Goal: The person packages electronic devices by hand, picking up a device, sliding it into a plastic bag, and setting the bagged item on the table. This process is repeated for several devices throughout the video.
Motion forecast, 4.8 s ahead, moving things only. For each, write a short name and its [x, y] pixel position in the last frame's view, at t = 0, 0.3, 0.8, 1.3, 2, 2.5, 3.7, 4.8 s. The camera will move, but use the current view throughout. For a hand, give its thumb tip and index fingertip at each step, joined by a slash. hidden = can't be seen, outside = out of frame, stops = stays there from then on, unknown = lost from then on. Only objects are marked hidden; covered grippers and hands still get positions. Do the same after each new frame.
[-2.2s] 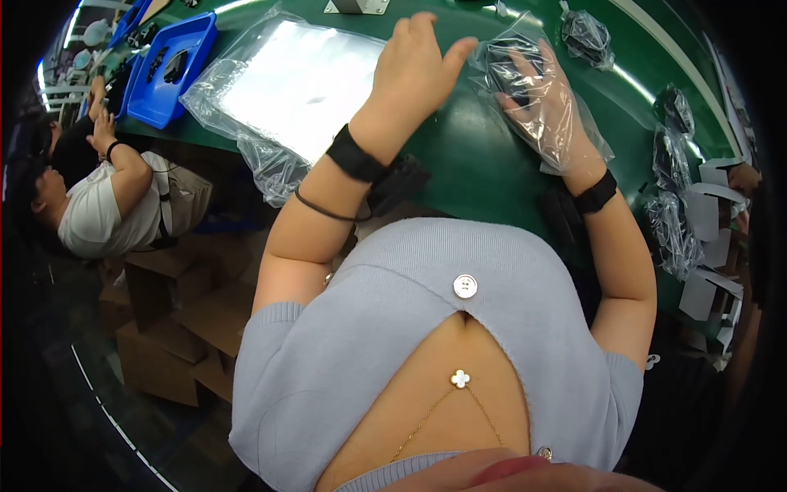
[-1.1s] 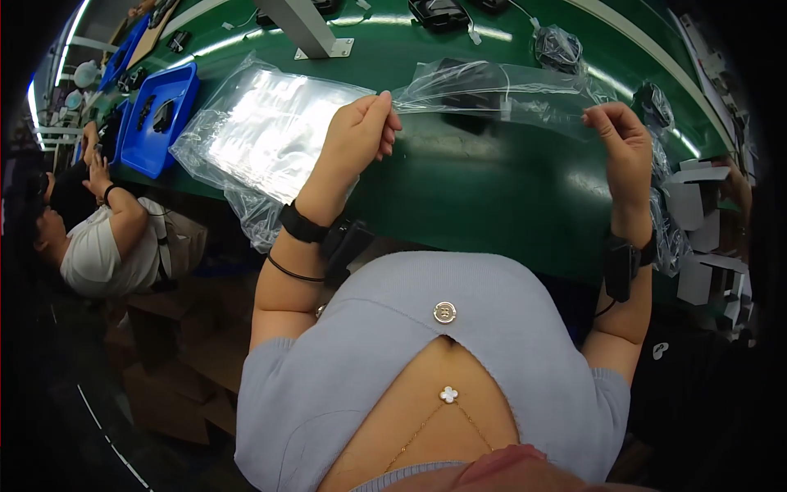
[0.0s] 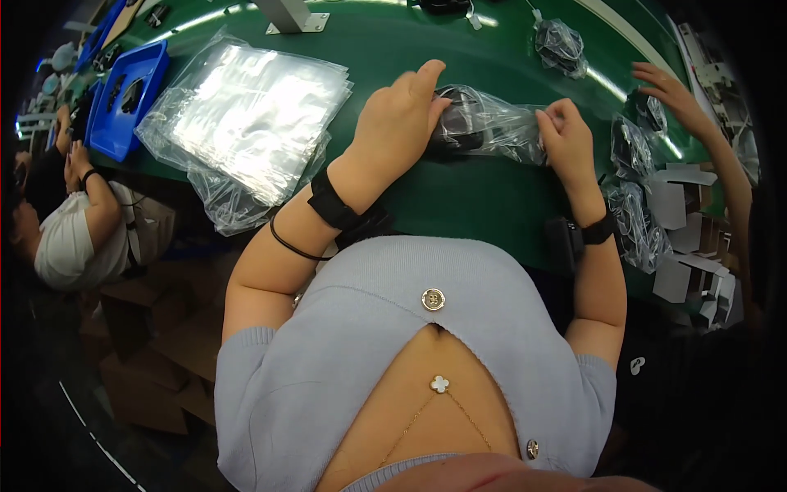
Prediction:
black electronic device with cable: [462, 121] [459, 120] [484, 156] [558, 26] hidden hidden [611, 77] [611, 77]
clear plastic bag: [487, 124] [486, 125] [494, 161] [558, 26] hidden hidden [611, 77] [611, 77]
black electronic device with cable: outside outside outside outside outside outside [290, 59] [250, 166]
clear plastic bag: hidden hidden hidden hidden hidden hidden [221, 118] [150, 145]
left hand: [442, 100]/[433, 72] [463, 127]/[445, 78] [476, 162]/[492, 111] [378, 112]/[374, 61] [298, 118]/[285, 82] [269, 138]/[254, 106] [269, 108]/[268, 107] [276, 115]/[264, 100]
right hand: [539, 112]/[546, 120] [537, 104]/[544, 106] [468, 83]/[459, 84] [571, 8]/[559, 8] outside outside [375, 24]/[347, 36] [284, 90]/[280, 74]

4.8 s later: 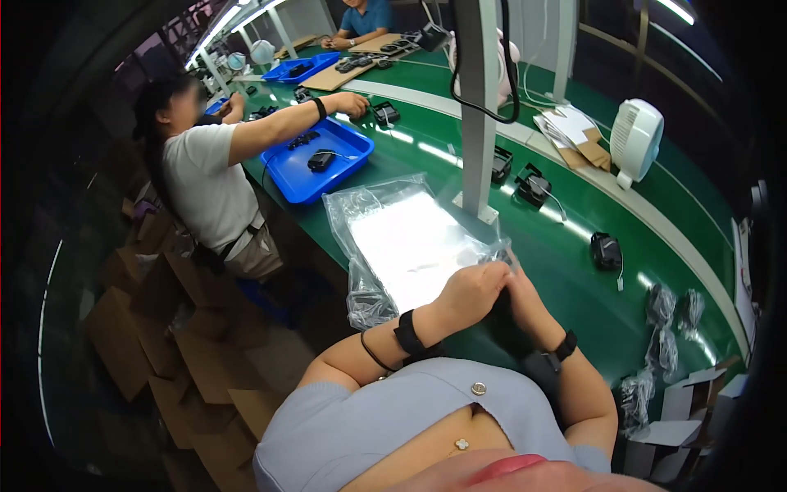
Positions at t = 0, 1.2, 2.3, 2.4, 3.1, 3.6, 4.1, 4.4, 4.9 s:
black electronic device with cable: [502, 295] [514, 271] [550, 295] [553, 292] [562, 282] [555, 286] [551, 304] [548, 313] [536, 320]
clear plastic bag: [430, 246] [517, 259] [559, 314] [562, 313] [568, 300] [567, 306] [564, 324] [558, 332] [553, 331]
left hand: [505, 281]/[504, 272] [516, 310]/[531, 298] [534, 291]/[526, 264] [534, 290]/[527, 267] [536, 274]/[529, 280] [522, 295]/[515, 303] [520, 322]/[531, 310] [524, 330]/[529, 327] [533, 325]/[531, 308]
right hand: [505, 271]/[495, 259] [530, 267]/[514, 256] [544, 305]/[569, 279] [545, 304]/[572, 277] [555, 295]/[582, 277] [583, 336]/[579, 321] [587, 364]/[594, 352] [575, 374]/[576, 367] [590, 341]/[589, 346]

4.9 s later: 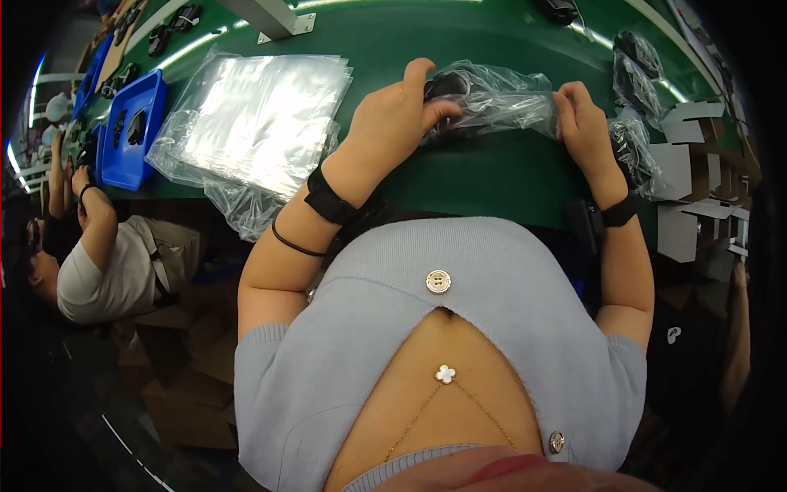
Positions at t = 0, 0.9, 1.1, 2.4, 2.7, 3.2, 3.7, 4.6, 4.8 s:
black electronic device with cable: [448, 96] [518, 87] [557, 110] outside stops
clear plastic bag: [489, 101] [556, 82] [567, 118] outside stops
black electronic device with cable: [557, 10] [557, 10] [557, 10] outside outside [592, 29] [520, 92] [494, 76] [498, 66]
clear plastic bag: hidden hidden hidden hidden hidden [240, 127] [277, 97] [380, 111] [389, 102]
left hand: [448, 106]/[425, 82] [499, 117]/[496, 81] [541, 136]/[555, 90] [301, 123]/[289, 85] [276, 131]/[273, 116] [294, 125]/[294, 126] [321, 107]/[310, 104] [405, 125]/[401, 124] [419, 127]/[407, 128]
right hand: [561, 96]/[562, 104] [645, 82]/[637, 84] [574, 62]/[568, 66] [589, 6]/outside outside [624, 13]/outside [519, 57]/[467, 66] [503, 50]/[441, 49] [511, 44]/[455, 44]

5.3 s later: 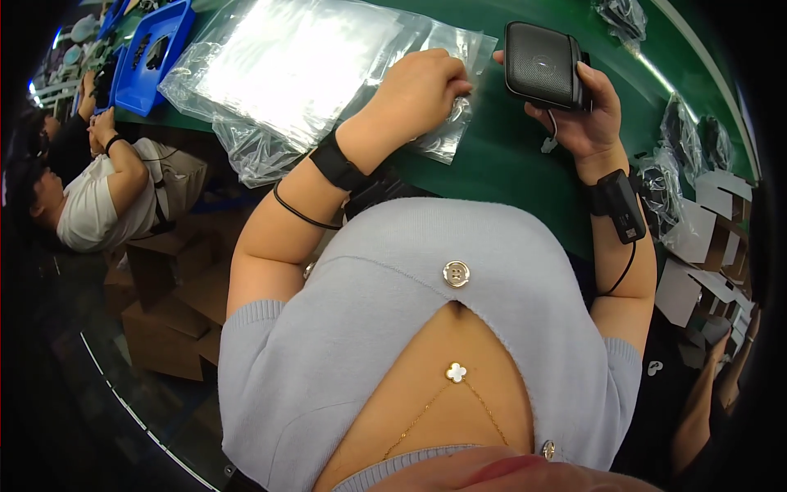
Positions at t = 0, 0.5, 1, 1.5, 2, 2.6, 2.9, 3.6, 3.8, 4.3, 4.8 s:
black electronic device with cable: [544, 66] [525, 81] [549, 67] [513, 88] [493, 103] [520, 53] [458, 38] [442, 33] [480, 32] [531, 33] [506, 38]
clear plastic bag: [433, 84] [427, 88] [430, 86] [429, 89] [429, 84] [455, 48] [474, 20] [475, 48] [515, 51] [568, 66] [555, 71]
left hand: [468, 86]/[454, 82] [462, 89]/[450, 89] [467, 84]/[456, 78] [456, 78]/[450, 80] [456, 72]/[451, 73] [489, 90]/[501, 85] [528, 91]/[547, 85] [542, 155]/[550, 147] [540, 127]/[540, 112] [477, 62]/[486, 59] [445, 68]/[450, 65]
right hand: [581, 61]/[525, 43] [560, 71]/[507, 61] [583, 59]/[525, 41] [546, 70]/[511, 66] [503, 98]/[476, 74] [547, 66]/[509, 47] [472, 96]/[471, 60] [465, 58]/[446, 16] [503, 63]/[486, 19] [552, 60]/[552, 25] [616, 147]/[615, 116]

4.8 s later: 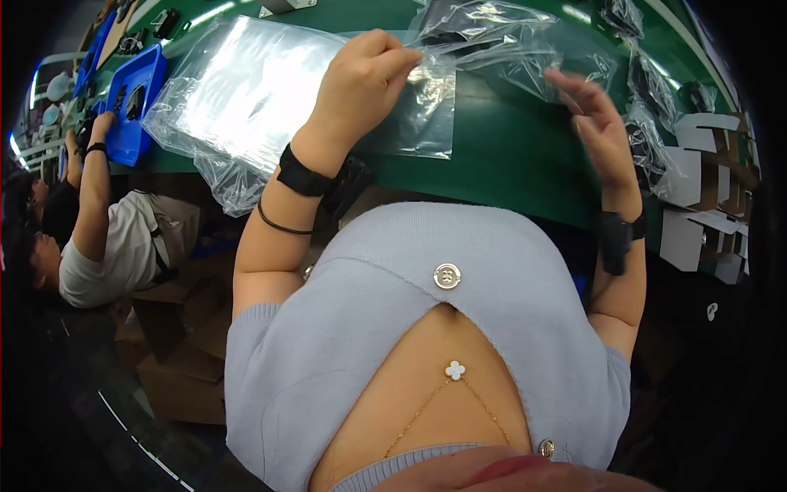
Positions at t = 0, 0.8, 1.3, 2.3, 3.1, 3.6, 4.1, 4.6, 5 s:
black electronic device with cable: [457, 27] [429, 62] [496, 65] outside outside stops
clear plastic bag: [510, 47] [462, 70] [513, 69] outside outside stops
black electronic device with cable: outside outside outside outside outside outside [600, 1] outside [462, 65]
clear plastic bag: [416, 105] [416, 105] [416, 105] [416, 105] [416, 105] [416, 105] [416, 105] [394, 79] [381, 67]
left hand: [405, 66]/[408, 62] [432, 98]/[423, 86] [500, 87]/[486, 35] outside [420, 93]/[426, 45] unknown
right hand: [583, 102]/[575, 74] [543, 120]/[542, 114] [541, 73]/[545, 82] [484, 42]/outside outside [640, 2]/outside outside unknown

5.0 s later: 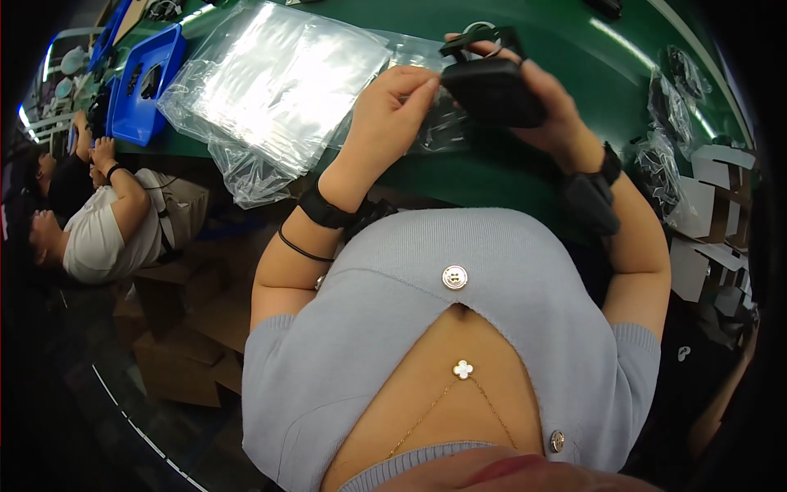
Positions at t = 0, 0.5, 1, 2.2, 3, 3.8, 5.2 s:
black electronic device with cable: [492, 81] [464, 123] [500, 98] [524, 91] [515, 64] [512, 63] [485, 49]
clear plastic bag: [416, 80] [392, 62] [428, 64] [393, 74] [449, 47] [462, 65] [525, 71]
left hand: [432, 85]/[438, 81] [421, 96]/[440, 76] [449, 122]/[463, 104] [471, 112]/[486, 107] [477, 88]/[474, 84] [496, 121]/[515, 106] [432, 73]/[420, 74]
right hand: [539, 54]/[465, 39] [451, 160]/[426, 81] [528, 74]/[471, 69] [529, 59]/[467, 61] [543, 75]/[509, 35] [516, 82]/[487, 45] [584, 117]/[575, 68]

